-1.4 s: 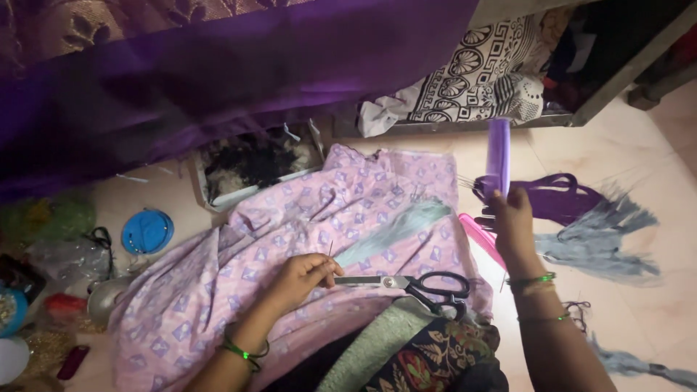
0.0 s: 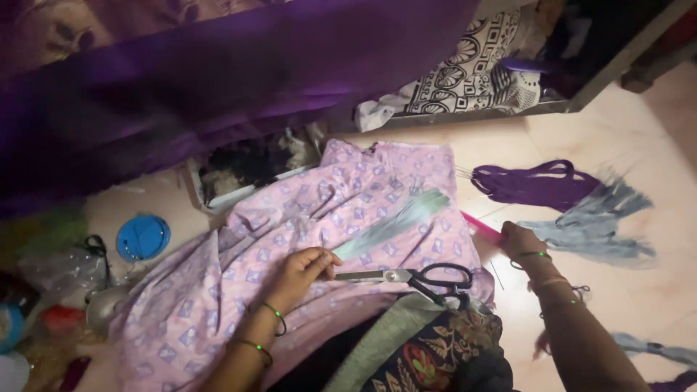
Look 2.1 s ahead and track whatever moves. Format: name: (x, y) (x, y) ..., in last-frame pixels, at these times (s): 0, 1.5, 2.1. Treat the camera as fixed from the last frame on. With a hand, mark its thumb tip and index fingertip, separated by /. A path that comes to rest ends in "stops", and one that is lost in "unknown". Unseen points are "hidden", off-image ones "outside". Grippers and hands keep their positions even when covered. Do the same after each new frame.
pink comb: (485, 230) (422, 183) (355, 266)
light blue thread tassel: (390, 226) (374, 231) hidden
left hand: (328, 259)/(338, 265) (324, 263)/(333, 269) (297, 214)/(303, 211)
right hand: (498, 240)/(504, 235) (454, 214)/(448, 201) (359, 222)/(346, 199)

